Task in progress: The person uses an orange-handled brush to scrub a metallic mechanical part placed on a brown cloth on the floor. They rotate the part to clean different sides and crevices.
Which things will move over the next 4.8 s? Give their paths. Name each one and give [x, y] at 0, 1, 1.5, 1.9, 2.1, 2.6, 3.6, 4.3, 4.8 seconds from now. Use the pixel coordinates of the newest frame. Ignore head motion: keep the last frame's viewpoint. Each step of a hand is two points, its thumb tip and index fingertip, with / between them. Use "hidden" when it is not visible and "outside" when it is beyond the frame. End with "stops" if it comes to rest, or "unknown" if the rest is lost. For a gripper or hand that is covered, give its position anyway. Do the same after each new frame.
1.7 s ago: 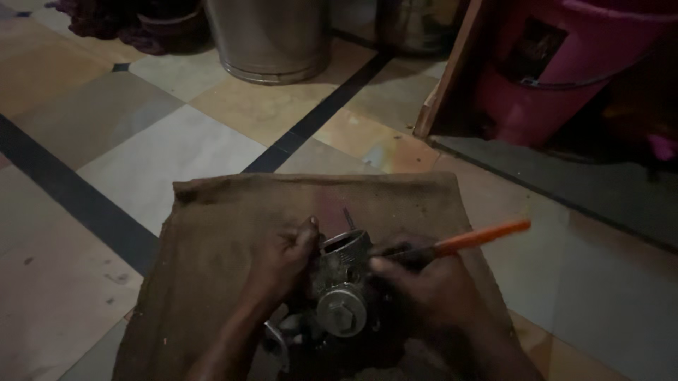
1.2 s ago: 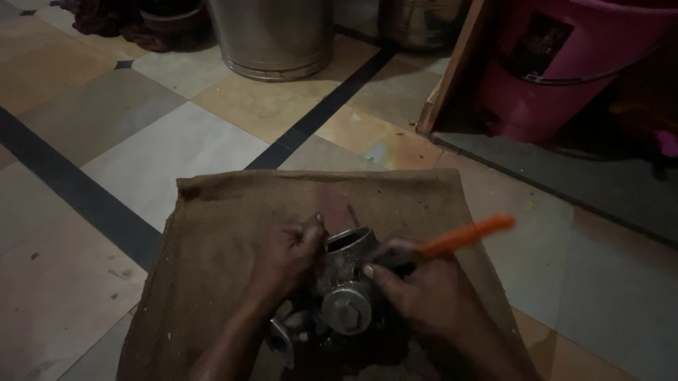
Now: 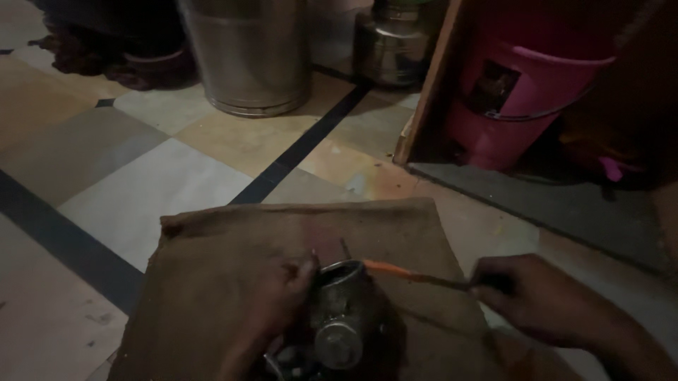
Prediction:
metal engine cylinder head: [342, 321] [348, 321] [342, 315] [345, 318] [336, 319] [330, 318] stops
orange-handled cleaning tool: [415, 276] [445, 292] [369, 298] [375, 298] [402, 301] [485, 311] [483, 319] [487, 334] [411, 274]
left hand: [315, 257]/[312, 283] [325, 246]/[306, 296] [327, 240]/[301, 293] [322, 240]/[302, 291] [312, 244]/[296, 294] [315, 257]/[310, 288] [313, 258]/[299, 292] [311, 258]/[301, 291] [305, 262]/[294, 292]
right hand: [475, 295]/[478, 304] [416, 323]/[387, 288] [407, 320]/[385, 295] [402, 315]/[378, 284] [401, 324]/[380, 289] [391, 309]/[387, 290] [380, 325]/[379, 306] [382, 331]/[380, 307] [412, 288]/[406, 263]

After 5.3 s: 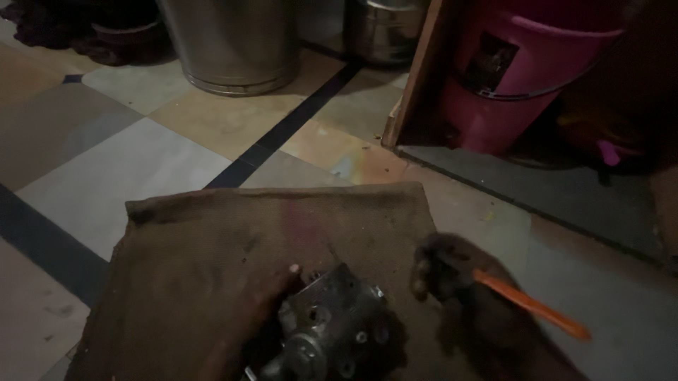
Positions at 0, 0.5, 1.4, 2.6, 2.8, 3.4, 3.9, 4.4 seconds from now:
metal engine cylinder head: [331, 325] [324, 328] [320, 326] stops
orange-handled cleaning tool: [506, 290] [425, 278] [403, 271] [395, 269] [394, 266] [387, 257] [389, 256] [397, 266]
left hand: [290, 265]/[296, 286] [293, 280]/[291, 301] [300, 254]/[299, 284] [298, 263]/[291, 291] [299, 263]/[292, 293] [300, 267]/[302, 286] [297, 265]/[295, 290] [298, 261]/[293, 289]
right hand: [443, 258]/[412, 242] [370, 285]/[364, 266] [345, 289]/[343, 282] [338, 292]/[343, 289] [341, 288]/[348, 291] [331, 280]/[351, 293] [338, 286]/[335, 284] [335, 272]/[334, 267]

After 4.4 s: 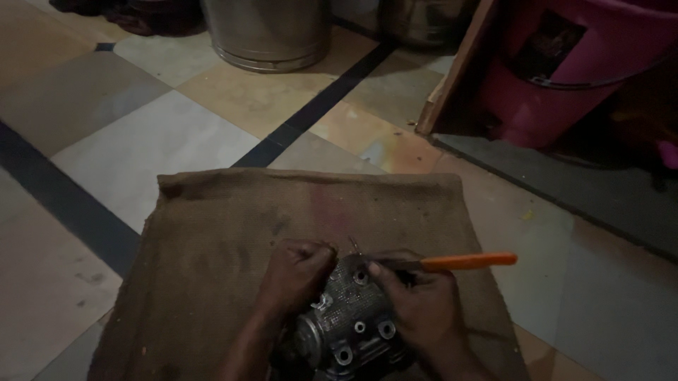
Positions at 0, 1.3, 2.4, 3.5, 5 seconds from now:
metal engine cylinder head: [347, 317] [348, 319] [346, 321] [352, 320] [365, 287]
orange-handled cleaning tool: [439, 262] [414, 232] [431, 276] [445, 255] hidden
left hand: [329, 248]/[323, 276] [331, 247]/[329, 271] [321, 239]/[319, 265] [353, 245]/[337, 263] [331, 224]/[330, 257]
right hand: [371, 264]/[368, 258] [374, 271]/[371, 267] [366, 296]/[371, 303] [501, 288]/[511, 292] [397, 312]/[394, 285]

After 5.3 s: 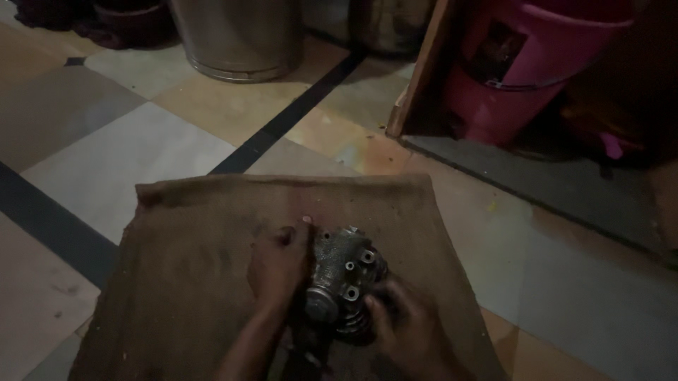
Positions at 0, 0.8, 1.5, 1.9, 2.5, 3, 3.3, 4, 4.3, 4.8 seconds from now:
right hand: [373, 292]/[376, 285] [373, 295]/[371, 282] [369, 290]/[371, 293] [367, 293]/[366, 278] [366, 285]/[365, 276] [368, 292]/[365, 282] [371, 290]/[373, 280] [364, 290]/[362, 281] [367, 290]/[366, 284] [361, 288]/[363, 279]

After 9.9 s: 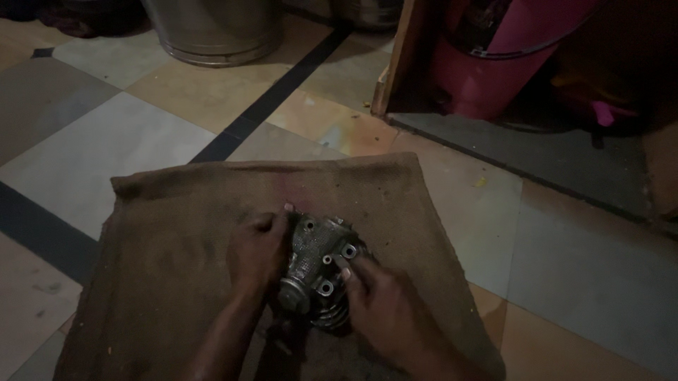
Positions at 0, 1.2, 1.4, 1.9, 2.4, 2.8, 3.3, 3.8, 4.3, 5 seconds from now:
metal engine cylinder head: [318, 272] [326, 284] [325, 283] [330, 285] [326, 280] [328, 286] [325, 285] [326, 279] stops
orange-handled cleaning tool: [342, 265] [428, 226] [434, 218] [443, 220] [439, 215] [434, 220] [431, 215] [441, 212] [428, 220] [387, 268]
left hand: [288, 209]/[292, 234] [316, 223]/[317, 223] [315, 222]/[315, 226] [319, 219]/[321, 225] [318, 222]/[321, 230] [319, 220]/[319, 226] stops
right hand: [352, 278]/[350, 282] [384, 276]/[357, 260] [385, 269]/[360, 261] [374, 271]/[357, 259] [374, 270]/[359, 256] [382, 283]/[354, 262] [368, 288]/[351, 257] [384, 263]/[364, 253] [382, 273]/[349, 261] [385, 274]/[382, 263]

